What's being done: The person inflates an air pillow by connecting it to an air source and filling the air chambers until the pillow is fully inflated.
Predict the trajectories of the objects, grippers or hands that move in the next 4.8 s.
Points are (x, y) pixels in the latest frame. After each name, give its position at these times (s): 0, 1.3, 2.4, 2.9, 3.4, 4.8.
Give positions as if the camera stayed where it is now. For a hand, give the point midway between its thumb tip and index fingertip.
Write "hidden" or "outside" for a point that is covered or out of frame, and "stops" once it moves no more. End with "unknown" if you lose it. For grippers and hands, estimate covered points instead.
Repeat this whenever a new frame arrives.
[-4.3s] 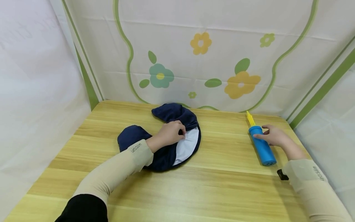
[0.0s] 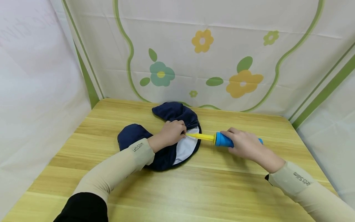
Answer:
blue hand pump with yellow nozzle: (226, 141) (224, 130) (226, 138) (226, 138) (225, 137) (223, 143)
right hand: (226, 141) (222, 129) (224, 139) (224, 140) (223, 139) (220, 143)

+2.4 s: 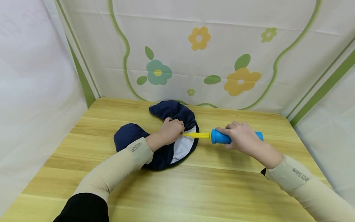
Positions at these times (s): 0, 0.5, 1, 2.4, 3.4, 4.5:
blue hand pump with yellow nozzle: (224, 137) (224, 137) (222, 136) (221, 142) (221, 139) (219, 144)
right hand: (222, 138) (222, 139) (220, 138) (218, 142) (220, 141) (218, 146)

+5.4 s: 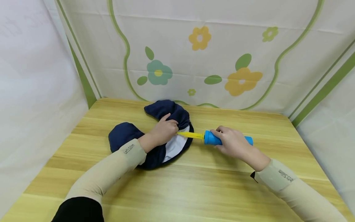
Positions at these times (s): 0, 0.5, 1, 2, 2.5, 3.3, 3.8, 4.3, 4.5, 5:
blue hand pump with yellow nozzle: (215, 139) (215, 139) (215, 141) (216, 138) (216, 135) (220, 137) (241, 138) (228, 137) (220, 137) (218, 137)
navy U-shaped inflatable neck pillow: (158, 149) (158, 149) (157, 150) (158, 150) (165, 131) stops
left hand: (176, 134) (176, 135) (176, 135) (186, 134) (199, 136) stops
right hand: (214, 139) (214, 140) (214, 142) (214, 138) (214, 136) (220, 138) (242, 140) (229, 139) (220, 138) (218, 139)

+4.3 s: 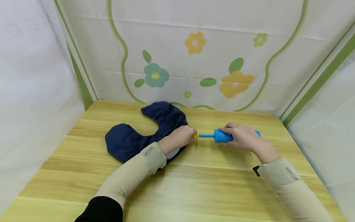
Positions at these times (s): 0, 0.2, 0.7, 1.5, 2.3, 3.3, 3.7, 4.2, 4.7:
blue hand pump with yellow nozzle: (223, 136) (215, 136) (213, 137) (238, 138) (210, 138) (231, 143) (222, 140) (205, 136) (209, 136)
right hand: (224, 138) (215, 138) (214, 139) (240, 140) (210, 140) (231, 145) (222, 142) (204, 139) (210, 138)

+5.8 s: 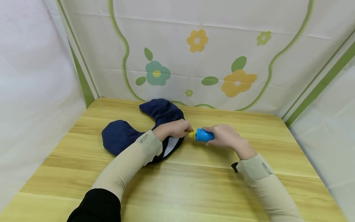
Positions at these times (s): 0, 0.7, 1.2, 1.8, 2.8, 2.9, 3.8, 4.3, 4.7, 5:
blue hand pump with yellow nozzle: (205, 136) (230, 136) (210, 137) (217, 135) (214, 132) (215, 131) (214, 135) (208, 135) (227, 136) (231, 135)
right hand: (205, 137) (231, 138) (209, 139) (217, 136) (214, 134) (214, 134) (213, 138) (207, 137) (228, 137) (233, 136)

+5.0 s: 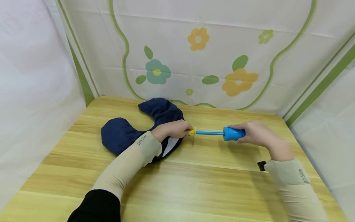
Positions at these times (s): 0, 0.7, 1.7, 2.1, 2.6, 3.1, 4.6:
blue hand pump with yellow nozzle: (232, 134) (205, 135) (241, 138) (235, 139) (214, 137) (207, 135) (215, 137)
right hand: (233, 136) (205, 138) (243, 140) (236, 141) (214, 140) (207, 137) (216, 139)

